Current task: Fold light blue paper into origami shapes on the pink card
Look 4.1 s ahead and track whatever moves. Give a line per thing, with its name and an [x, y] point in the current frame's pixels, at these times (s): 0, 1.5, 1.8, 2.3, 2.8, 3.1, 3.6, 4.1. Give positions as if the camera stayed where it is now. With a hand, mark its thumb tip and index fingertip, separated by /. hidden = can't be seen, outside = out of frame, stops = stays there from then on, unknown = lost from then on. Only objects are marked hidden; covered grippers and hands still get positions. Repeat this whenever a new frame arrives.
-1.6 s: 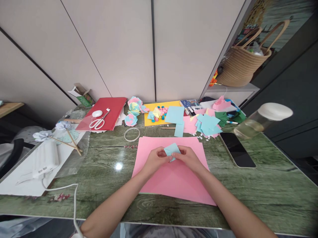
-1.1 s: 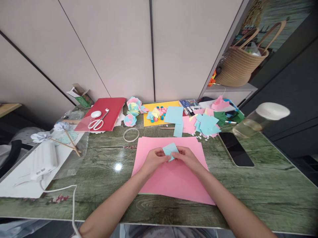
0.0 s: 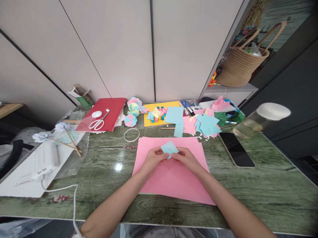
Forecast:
small folded light blue origami piece: [170, 149] [171, 148] [171, 148] [172, 147] [175, 152] [175, 151] [172, 149] [172, 144]
left hand: [171, 155]/[170, 151] [171, 157]/[170, 151] [171, 157]/[170, 151] [171, 153]/[172, 159] [174, 160]/[174, 167] [174, 158]/[172, 165] [172, 155]/[171, 162] [171, 151]/[169, 159]

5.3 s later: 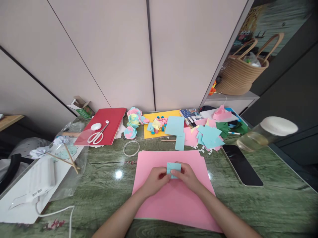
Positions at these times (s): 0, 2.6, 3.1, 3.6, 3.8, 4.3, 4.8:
small folded light blue origami piece: [173, 169] [148, 128] stops
light blue paper sheet: [174, 126] [177, 168] [181, 193] [181, 175] [179, 182] [170, 192] [176, 193]
left hand: [171, 174]/[171, 181] outside outside/[193, 236] [182, 222]/[185, 205] [174, 213]/[175, 196] [175, 205]/[172, 187] [183, 210]/[178, 190]
right hand: [172, 171]/[176, 174] [195, 185]/[184, 181] [200, 215]/[191, 211] [192, 192]/[187, 185] [194, 199]/[186, 198] [194, 212]/[181, 197] [187, 191]/[188, 176]

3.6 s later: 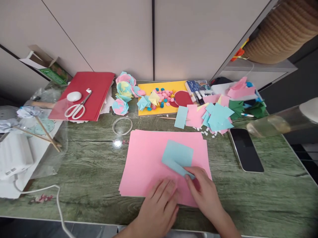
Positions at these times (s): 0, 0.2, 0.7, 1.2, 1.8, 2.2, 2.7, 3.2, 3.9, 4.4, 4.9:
light blue paper sheet: [178, 158] [176, 167] [165, 176] [172, 181] [182, 167] [180, 168] [181, 170] [183, 171] [184, 166] [186, 157] [177, 146]
left hand: [175, 206]/[180, 192] [167, 198]/[170, 185] [169, 189]/[168, 172] [178, 198]/[175, 177] [177, 162]/[181, 153] [173, 164]/[180, 155] [175, 166]/[179, 153] [176, 167]/[178, 152] [176, 163]/[166, 139] [166, 151]/[160, 135] [157, 145]/[148, 131]
right hand: [189, 178]/[184, 171] [191, 186]/[182, 185] [188, 197]/[177, 185] [185, 181]/[187, 162] [182, 162]/[182, 143] [182, 154]/[178, 150] [183, 157]/[179, 154] [185, 158]/[180, 152] [190, 153]/[184, 148] [209, 143]/[187, 138] [197, 149]/[190, 137]

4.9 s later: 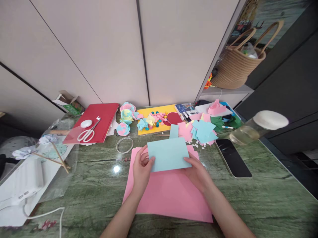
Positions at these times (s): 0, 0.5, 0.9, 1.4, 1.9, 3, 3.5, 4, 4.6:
light blue paper sheet: [168, 155] [176, 170] [176, 172] [172, 174] [170, 175] [170, 178] [169, 178] [170, 178] [170, 182]
left hand: [154, 157]/[147, 146] [147, 157]/[144, 147] [164, 182]/[166, 167] [164, 179]/[165, 166] [154, 177]/[159, 165] [154, 176]/[159, 163] [154, 177]/[159, 163] [159, 183]/[161, 165] [162, 188]/[162, 168]
right hand: [185, 157]/[180, 149] [185, 156]/[183, 155] [177, 157]/[171, 150] [179, 174]/[171, 162] [178, 177]/[169, 167] [178, 177]/[171, 166] stops

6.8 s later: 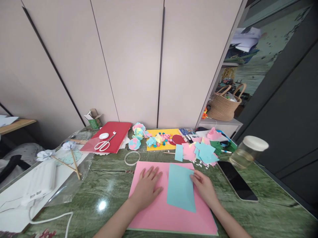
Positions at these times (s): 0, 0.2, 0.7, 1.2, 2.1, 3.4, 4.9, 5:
light blue paper sheet: [181, 188] [181, 189] [180, 196] [179, 195] [173, 193] [173, 194] stops
left hand: [162, 187]/[163, 173] [162, 188]/[163, 173] [162, 188]/[163, 173] [166, 197]/[170, 181] [166, 194]/[170, 178] [168, 190]/[169, 177] [169, 190]/[169, 177] unknown
right hand: [190, 175]/[186, 173] [190, 175]/[185, 174] [188, 179]/[183, 174] [188, 179]/[183, 173] [176, 204]/[169, 192] [179, 207]/[169, 196] stops

